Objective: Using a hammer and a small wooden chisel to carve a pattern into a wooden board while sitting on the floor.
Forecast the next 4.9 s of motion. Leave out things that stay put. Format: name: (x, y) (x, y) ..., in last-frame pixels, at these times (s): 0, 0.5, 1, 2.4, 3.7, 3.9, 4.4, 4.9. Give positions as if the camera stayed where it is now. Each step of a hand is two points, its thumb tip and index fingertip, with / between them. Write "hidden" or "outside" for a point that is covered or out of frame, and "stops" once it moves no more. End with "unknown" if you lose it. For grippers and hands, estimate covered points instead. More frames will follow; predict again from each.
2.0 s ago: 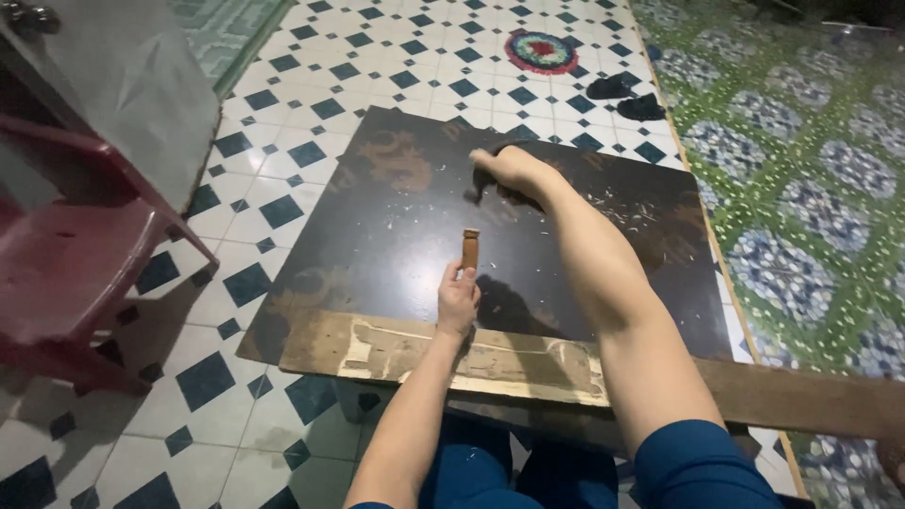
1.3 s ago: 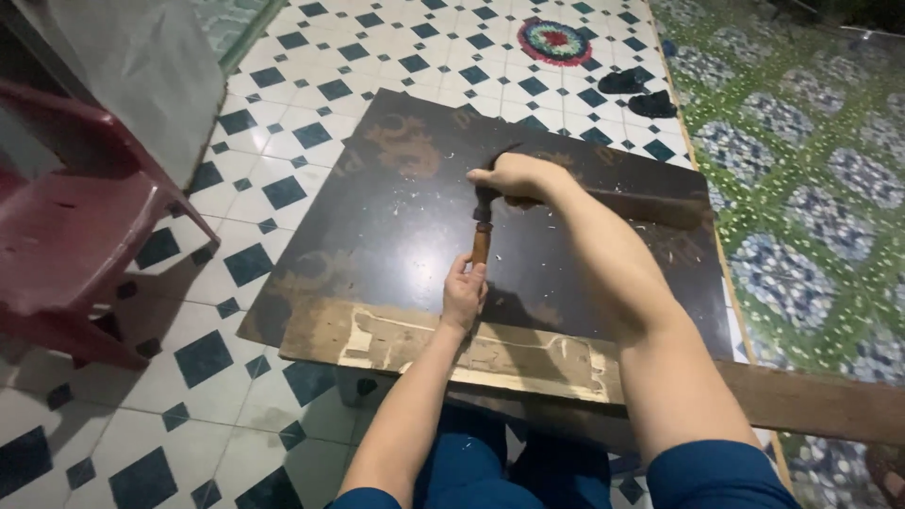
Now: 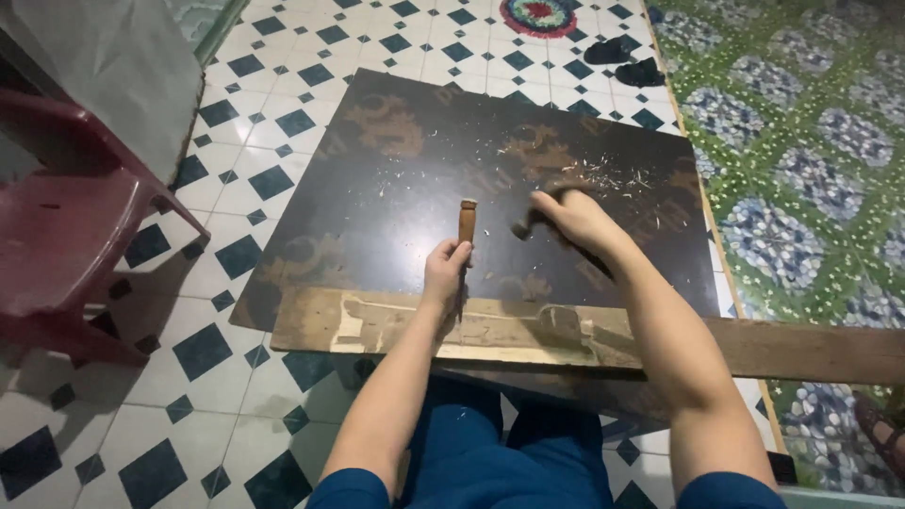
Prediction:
claw hammer with wooden handle: (536, 213) (580, 254) (555, 261) (478, 178) (530, 191) (547, 224) (557, 371) (543, 449)
small wooden-handled chisel: (464, 246) (453, 237) (449, 243) (465, 252) (446, 248) (459, 287) (483, 390) (487, 376)
left hand: (468, 244)/(469, 249) (458, 230)/(449, 223) (451, 239)/(442, 222) (468, 248)/(457, 230) (449, 250)/(447, 239) (463, 285)/(466, 301) (479, 381)/(489, 368) (492, 375)/(496, 360)
right hand: (518, 196)/(541, 213) (579, 239)/(581, 265) (548, 240)/(565, 280) (458, 154)/(491, 177) (527, 171)/(528, 193) (549, 206)/(550, 233) (541, 381)/(536, 358) (530, 443)/(535, 410)

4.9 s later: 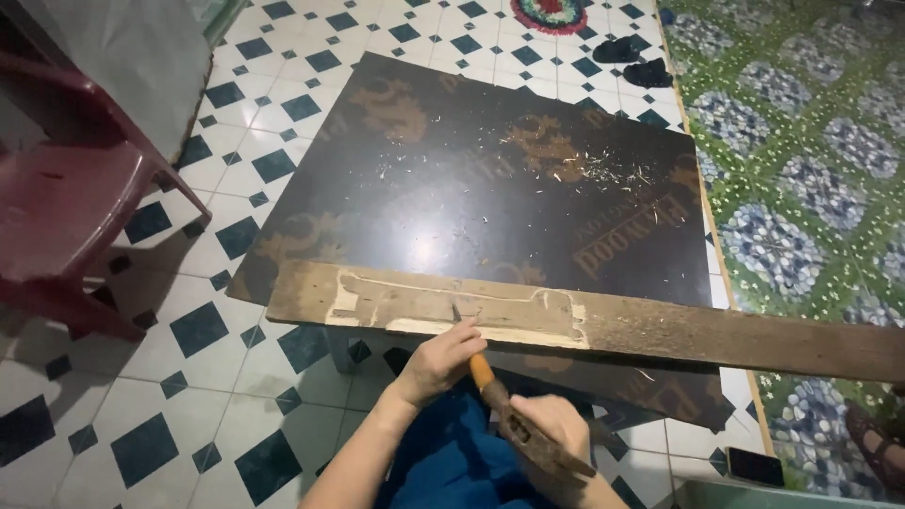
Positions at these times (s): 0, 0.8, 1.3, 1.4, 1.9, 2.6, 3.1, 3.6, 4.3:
claw hammer with wooden handle: (526, 433) (526, 437) (541, 418) (544, 419) (535, 387) (539, 273) (583, 315) (567, 334) (496, 296)
small wooden-handled chisel: (475, 359) (472, 342) (418, 302) (424, 317) (449, 319) (455, 282) (375, 269) (422, 281) (448, 293)
left hand: (479, 358)/(484, 344) (472, 344)/(480, 324) (419, 314)/(427, 306) (431, 323)/(446, 313) (455, 323)/(463, 307) (465, 291)/(465, 286) (337, 277)/(387, 268) (394, 284)/(434, 283) (437, 294)/(463, 273)
right hand: (513, 426)/(521, 394) (507, 424)/(511, 422) (516, 435)/(518, 391) (519, 431)/(519, 385) (506, 384)/(515, 354) (518, 316)/(524, 308) (554, 327)/(546, 295) (541, 345)/(531, 308) (479, 297)/(468, 265)

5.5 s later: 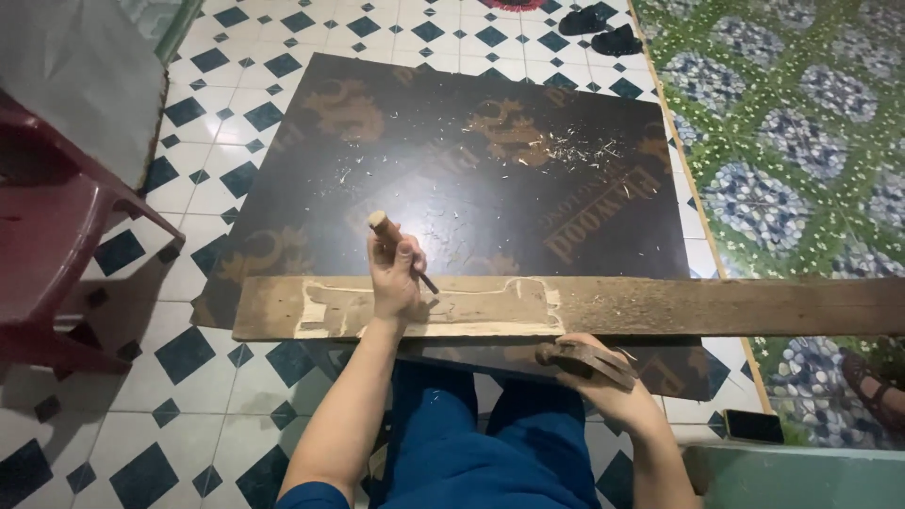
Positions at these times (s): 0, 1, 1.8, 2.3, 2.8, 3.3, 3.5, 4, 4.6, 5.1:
claw hammer with wooden handle: (585, 356) (545, 297) (448, 234) (449, 202) (443, 166) (534, 244) (543, 254) (530, 254) (506, 236) (507, 236)
small wooden-handled chisel: (399, 249) (407, 255) (418, 266) (427, 264) (426, 261) (365, 256) (391, 257) (410, 262) (438, 250) (439, 249)
left hand: (405, 244)/(399, 233) (424, 252)/(412, 244) (439, 267)/(425, 247) (442, 269)/(434, 249) (446, 264)/(435, 261) (354, 240)/(357, 242) (395, 244)/(389, 245) (433, 254)/(424, 257) (459, 249)/(448, 243) (461, 253)/(448, 249)
right hand: (555, 370)/(556, 345) (510, 316)/(498, 283) (399, 269)/(396, 201) (417, 230)/(406, 174) (398, 204)/(424, 193) (497, 277)/(512, 268) (508, 281)/(522, 276) (498, 283)/(509, 267) (470, 265)/(489, 245) (474, 269)/(486, 240)

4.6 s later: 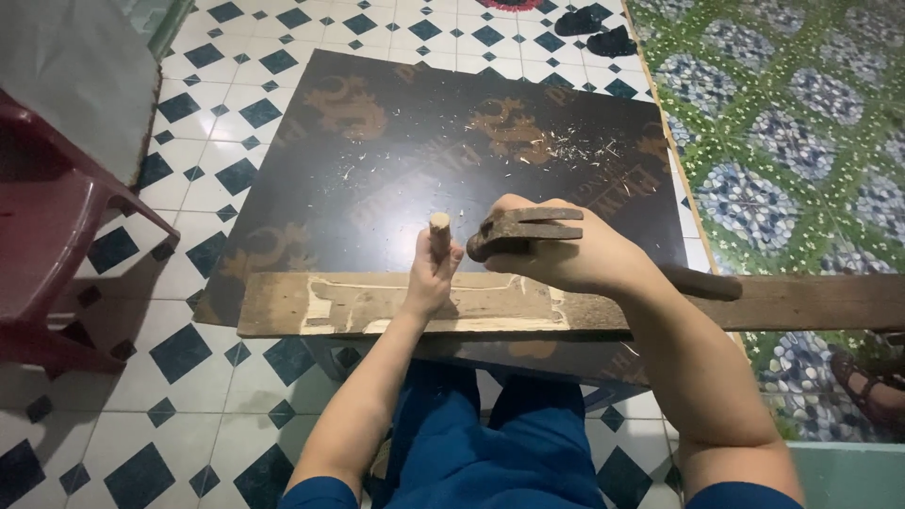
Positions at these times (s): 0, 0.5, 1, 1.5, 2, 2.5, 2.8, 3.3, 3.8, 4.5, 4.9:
claw hammer with wooden handle: (515, 230) (515, 231) (488, 193) (507, 255) (551, 282) (513, 255) (473, 240) (480, 245) (512, 198) (535, 282) (622, 342)
small wooden-handled chisel: (441, 246) (442, 245) (456, 252) (410, 257) (405, 255) (421, 255) (445, 268) (449, 272) (452, 267) (415, 262) (369, 263)
left hand: (462, 245)/(451, 240) (463, 250)/(451, 246) (469, 260)/(461, 251) (413, 241)/(415, 250) (385, 243)/(412, 246) (433, 254)/(439, 261) (465, 271)/(467, 274) (469, 275)/(458, 279) (469, 271)/(457, 276) (420, 244)/(428, 251) (353, 250)/(362, 253)
right hand: (480, 259)/(497, 240) (483, 263)/(494, 235) (455, 212)/(475, 204) (471, 283)/(491, 268) (519, 308)/(527, 287) (472, 279)/(481, 253) (436, 261)/(461, 246) (438, 266)/(464, 256) (453, 234)/(476, 212) (497, 299)/(519, 292) (596, 350)/(607, 387)

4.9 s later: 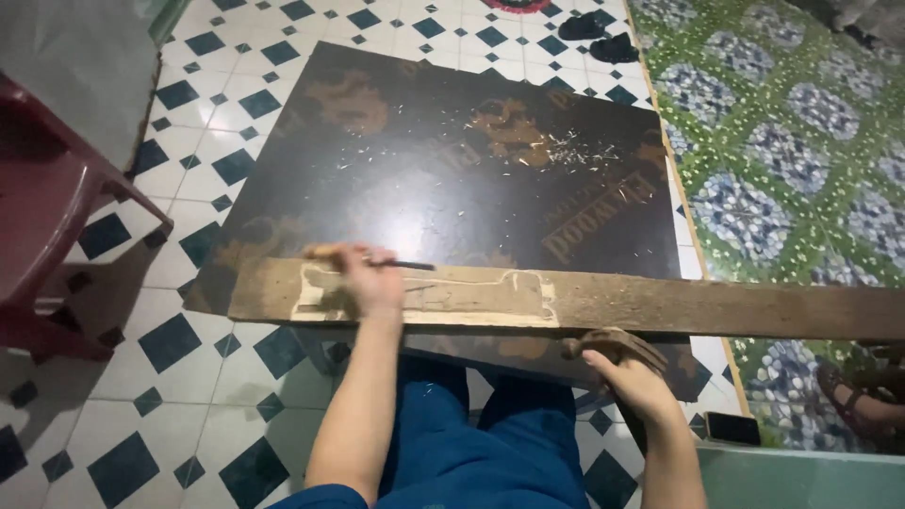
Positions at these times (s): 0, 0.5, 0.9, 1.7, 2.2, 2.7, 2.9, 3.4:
claw hammer with wooden handle: (611, 344) (585, 344) (580, 352) (479, 259) (436, 218) (486, 256) (547, 265) (560, 293)
small wooden-handled chisel: (362, 257) (384, 261) (393, 272) (416, 286) (398, 267) (381, 249) (354, 252) (391, 272)
left hand: (346, 243)/(355, 247) (363, 267)/(400, 266) (377, 284)/(409, 276) (431, 268)/(430, 279) (452, 263)/(439, 273) (379, 231)/(394, 255) (348, 225)/(362, 254) (410, 249)/(403, 273)
right hand: (585, 350)/(595, 388) (561, 361)/(563, 340) (548, 367)/(550, 352) (437, 282)/(451, 237) (409, 251)/(436, 232) (456, 274)/(476, 252) (506, 281)/(524, 255) (524, 305)/(534, 280)

